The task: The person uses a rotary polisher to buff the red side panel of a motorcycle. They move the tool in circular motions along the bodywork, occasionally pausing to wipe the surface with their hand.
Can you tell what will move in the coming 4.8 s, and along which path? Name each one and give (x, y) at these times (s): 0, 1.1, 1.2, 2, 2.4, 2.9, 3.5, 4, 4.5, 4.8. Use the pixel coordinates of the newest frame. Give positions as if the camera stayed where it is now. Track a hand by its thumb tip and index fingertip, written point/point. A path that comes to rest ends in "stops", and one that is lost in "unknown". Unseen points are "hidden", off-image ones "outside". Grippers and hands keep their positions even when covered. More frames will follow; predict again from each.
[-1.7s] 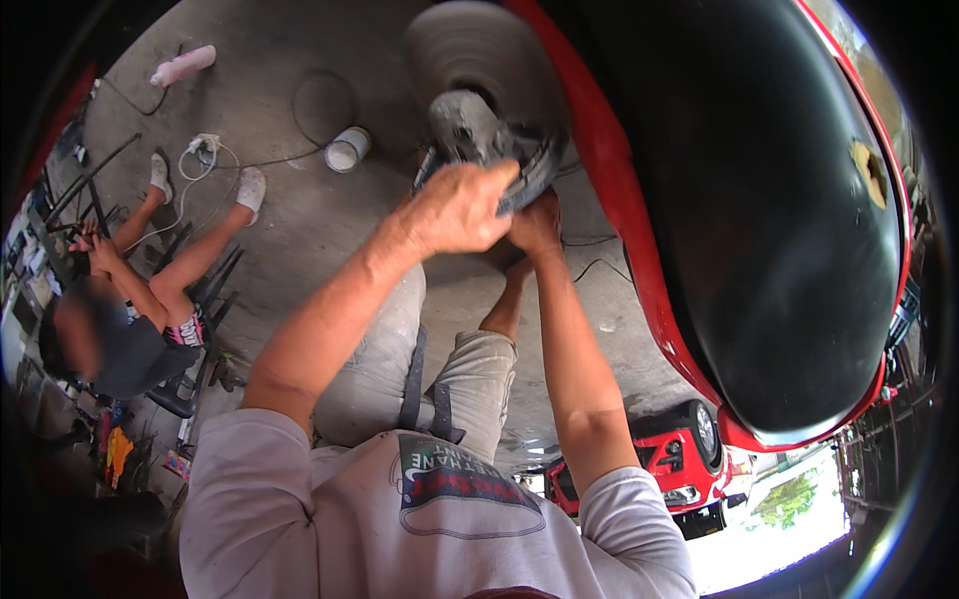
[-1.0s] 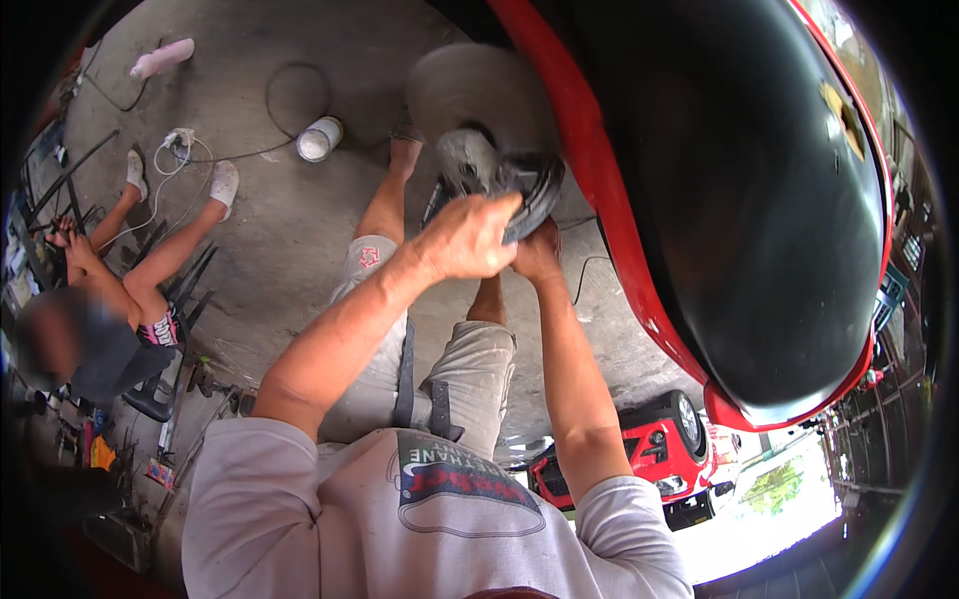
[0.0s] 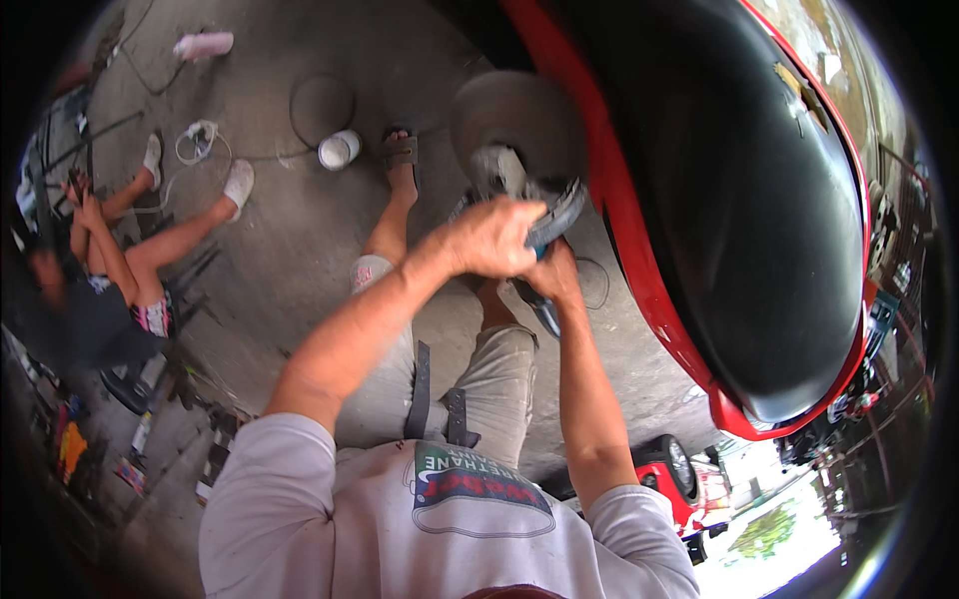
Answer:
rotary polisher with buffing pad: (512, 187) (443, 55) (432, 37) outside outside outside outside outside (317, 15) outside
left hand: (530, 250)/(526, 231) (432, 91)/(418, 86) (429, 74)/(412, 70) (363, 6)/outside (340, 2)/outside (316, 36)/(306, 34) (334, 6)/(327, 3) (320, 17)/(312, 15) (297, 65)/(286, 64) (330, 11)/(322, 10)
right hand: (504, 259)/(530, 223) (430, 109)/(453, 85) (426, 93)/(444, 70) (391, 34)/(430, 18) (377, 30)/(432, 12) (368, 58)/(421, 22) (373, 35)/(431, 9) (364, 41)/(418, 14) (354, 83)/(410, 30) (374, 39)/(428, 8)

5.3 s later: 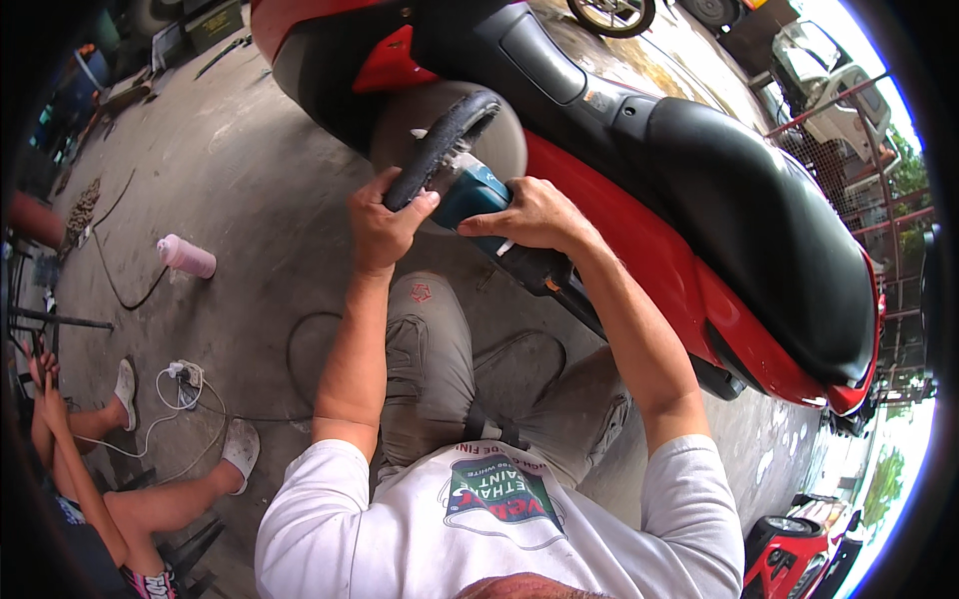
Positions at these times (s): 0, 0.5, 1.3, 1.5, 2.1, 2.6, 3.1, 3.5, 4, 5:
rotary polisher with buffing pad: (453, 168) (551, 221) (522, 262) (521, 280) (569, 343) (587, 337) (637, 389) (647, 482) (640, 481) (625, 460)
left hand: (430, 192)/(419, 194) (537, 249)/(525, 250) (522, 311)/(524, 298) (525, 332)/(526, 324) (553, 402)/(566, 396) (577, 402)/(590, 401) (612, 491)/(646, 484) (580, 580)/(609, 584) (602, 595)/outside (609, 579)/(617, 583)
right hand: (462, 235)/(506, 221) (557, 295)/(589, 278) (503, 333)/(525, 289) (498, 347)/(524, 313) (524, 383)/(569, 366) (532, 368)/(565, 351) (559, 412)/(601, 379) (565, 499)/(579, 466) (516, 495)/(550, 447) (510, 485)/(508, 459)

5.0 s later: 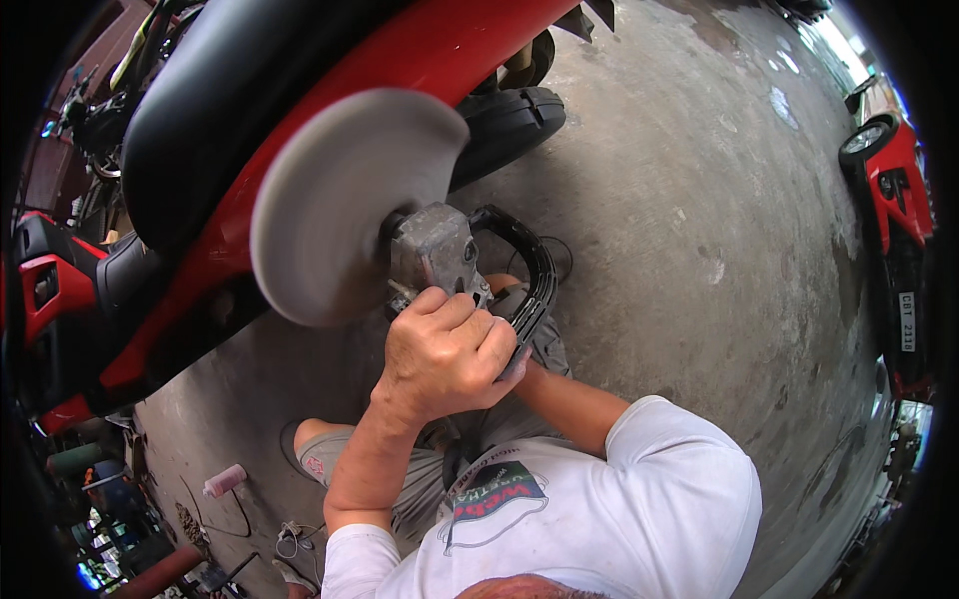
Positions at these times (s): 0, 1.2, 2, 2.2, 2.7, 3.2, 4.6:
rotary polisher with buffing pad: (435, 252) (437, 237) (524, 133) (513, 144) (512, 163) (497, 199) (521, 145)
left hand: (506, 345)/(484, 348) (526, 318)/(507, 309) (651, 164)/(644, 156) (645, 171)/(636, 160) (629, 191)/(621, 180) (606, 221)/(591, 208) (627, 206)/(614, 195)
right hand: (438, 351)/(424, 338) (451, 308)/(440, 262) (545, 228)/(522, 225) (522, 237)/(500, 234) (532, 250)/(511, 249) (519, 283)/(497, 274) (548, 243)/(528, 225)

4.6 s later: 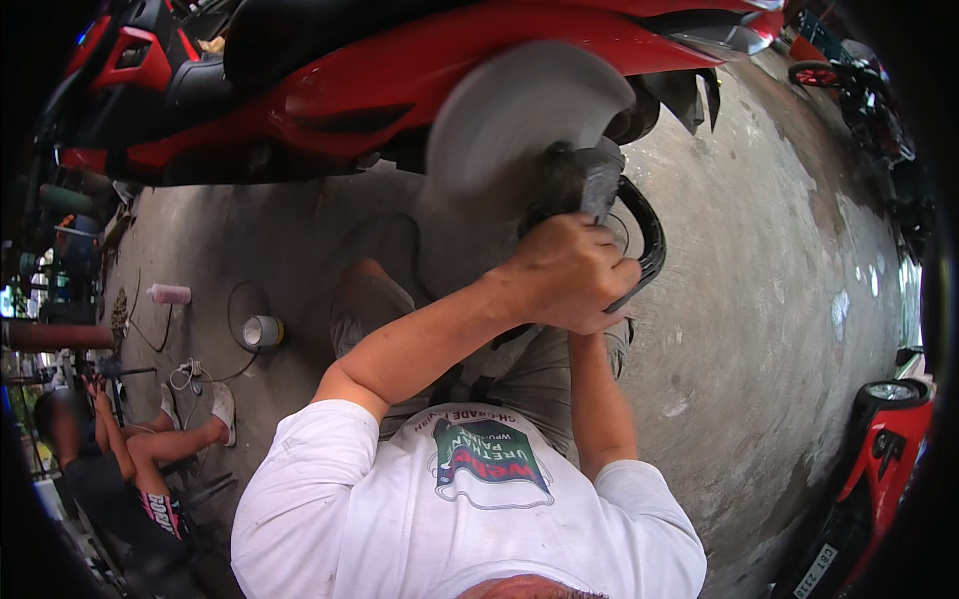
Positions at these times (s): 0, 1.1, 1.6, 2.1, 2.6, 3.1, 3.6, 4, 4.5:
rotary polisher with buffing pad: (572, 180) (389, 212) (358, 208) (392, 205) (359, 212) (384, 209) (437, 207) (408, 207) (328, 200)
left hand: (614, 301)/(605, 282) (416, 250)/(396, 228) (373, 232)/(361, 224) (408, 237)/(396, 226) (356, 238)/(349, 230) (411, 244)/(400, 225) (463, 239)/(452, 216) (436, 250)/(420, 225) (341, 215)/(325, 208)
right hand: (541, 278)/(541, 250) (417, 265)/(446, 227) (383, 263)/(427, 218) (421, 266)/(468, 221) (388, 270)/(434, 215) (425, 274)/(453, 215) (481, 278)/(504, 223) (454, 283)/(476, 220) (367, 262)/(379, 209)

